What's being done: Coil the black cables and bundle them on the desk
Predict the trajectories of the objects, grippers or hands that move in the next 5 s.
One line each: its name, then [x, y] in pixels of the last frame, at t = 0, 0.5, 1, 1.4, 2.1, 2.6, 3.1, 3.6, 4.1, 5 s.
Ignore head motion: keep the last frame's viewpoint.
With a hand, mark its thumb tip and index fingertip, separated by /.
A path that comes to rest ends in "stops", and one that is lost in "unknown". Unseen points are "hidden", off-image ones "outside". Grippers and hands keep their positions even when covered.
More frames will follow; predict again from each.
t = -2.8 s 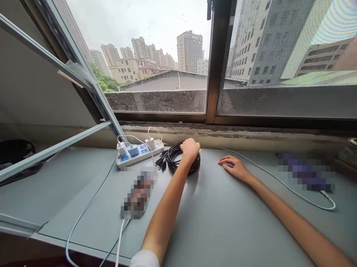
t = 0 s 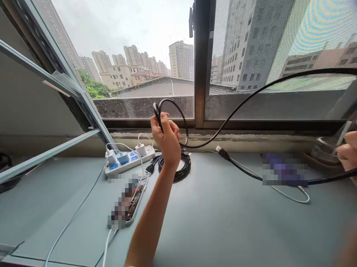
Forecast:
black cable: [234, 113] [235, 145] [245, 160] [236, 140] [237, 157] [251, 149] [229, 146] [250, 141] [235, 134] [231, 139]
left hand: [163, 111]/[168, 119] [140, 116]/[149, 122] [199, 118]/[197, 126] [219, 122]/[224, 132] [232, 128]/[221, 132] [232, 140]/[218, 124] [205, 126]/[196, 143] [230, 144]/[230, 161] [224, 138]/[227, 149] [209, 121]/[207, 139]

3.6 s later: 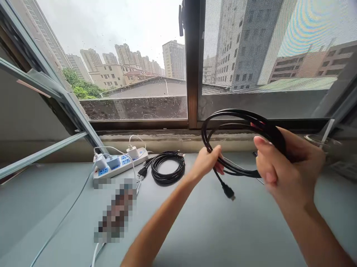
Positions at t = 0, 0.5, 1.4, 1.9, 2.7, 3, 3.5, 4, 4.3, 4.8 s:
black cable: [241, 142] [229, 134] [228, 140] [221, 145] [208, 145] [205, 139] [214, 139] [212, 154] [208, 163] [209, 164]
left hand: [222, 145]/[224, 162] [217, 139]/[220, 150] [200, 122]/[200, 141] [197, 126]/[200, 138] [211, 129]/[211, 135] [200, 123]/[199, 133] [200, 119]/[197, 136] [204, 134]/[198, 146] [199, 160]/[196, 150] [180, 144]/[179, 146]
right hand: [252, 138]/[253, 133] [237, 143]/[235, 132] [230, 133]/[236, 116] [230, 131]/[231, 124] [226, 133]/[225, 122] [220, 134]/[220, 129] [230, 131]/[231, 145] [217, 139]/[217, 134] [213, 153]/[213, 150] [218, 157]/[216, 151]

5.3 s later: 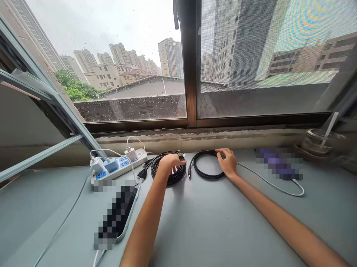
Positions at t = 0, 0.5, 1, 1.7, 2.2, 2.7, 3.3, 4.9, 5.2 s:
black cable: [168, 168] [170, 167] [166, 158] [159, 144] [159, 142] [161, 147] [154, 150] [120, 133] [121, 131]
left hand: [187, 166]/[178, 171] [176, 166]/[174, 166] unknown
right hand: [219, 153]/[215, 152] [219, 153]/[215, 153] [218, 153]/[214, 154] [211, 155]/[209, 151] [151, 166]/[153, 152] [158, 161]/[157, 162] [164, 162]/[162, 161] [193, 124]/[185, 118] [208, 116]/[187, 102]

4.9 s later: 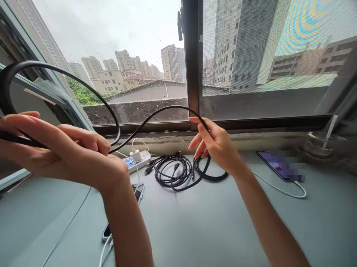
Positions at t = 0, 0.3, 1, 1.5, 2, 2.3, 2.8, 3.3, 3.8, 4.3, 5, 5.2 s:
black cable: [131, 133] [135, 131] [163, 140] [173, 147] [148, 127] [145, 125] [121, 126] [123, 142] [132, 149] [142, 131] [175, 129] [173, 129]
right hand: [197, 126]/[188, 121] [210, 118]/[191, 106] [201, 122]/[189, 115] [189, 130]/[188, 125] [177, 182]/[174, 180] [176, 178]/[176, 182] [178, 165]/[177, 166] [177, 168]/[170, 161] [175, 168]/[174, 170] [189, 150]/[184, 150] [215, 128]/[216, 115] [214, 131]/[220, 117]

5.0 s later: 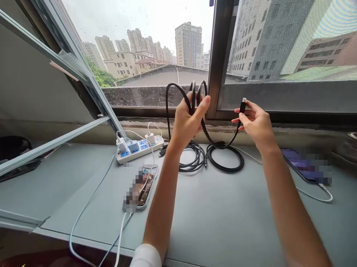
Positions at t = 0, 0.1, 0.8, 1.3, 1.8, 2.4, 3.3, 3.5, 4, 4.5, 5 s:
black cable: [195, 111] [192, 112] [194, 114] [187, 117] [237, 122] [224, 122] [259, 113] [256, 99] [247, 129] [266, 114] [249, 107]
left hand: [214, 96]/[205, 106] [206, 88]/[201, 103] [192, 79]/[212, 92] [204, 77]/[214, 99] [165, 89]/[174, 108] [205, 97]/[214, 120] [234, 110]/[218, 83] [217, 95]/[217, 115] [226, 110]/[220, 127] [247, 125]/[245, 130] [227, 107]/[225, 102]
right hand: [237, 115]/[240, 101] [234, 119]/[243, 105] [206, 164]/[208, 168] [200, 159]/[205, 162] outside [261, 102]/[244, 85] [313, 82]/[321, 46] [298, 83]/[334, 38] [260, 113]/[255, 89] [303, 103]/[327, 87] [278, 90]/[287, 74]

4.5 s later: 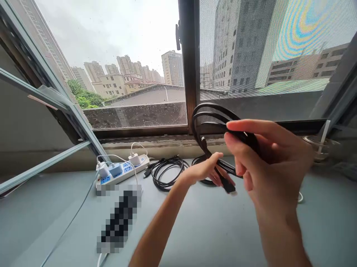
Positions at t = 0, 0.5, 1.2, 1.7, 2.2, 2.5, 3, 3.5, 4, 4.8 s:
black cable: [222, 137] [215, 129] [203, 128] [207, 136] [199, 141] [198, 142] [202, 141] [205, 142] [211, 160] [210, 167]
left hand: [216, 144]/[218, 147] [197, 129]/[197, 125] [183, 123]/[185, 121] [195, 133]/[188, 128] [185, 128]/[170, 145] [182, 130]/[165, 145] [189, 129]/[174, 146] [189, 130]/[180, 143] [199, 164]/[197, 155] [192, 167]/[185, 170]
right hand: [227, 135]/[230, 129] [230, 116]/[236, 102] [219, 118]/[230, 106] [219, 122]/[215, 116] [211, 124]/[214, 124] [206, 128]/[222, 145] [210, 126]/[213, 138] [218, 130]/[215, 113] [211, 147]/[211, 146] [212, 144]/[212, 141]

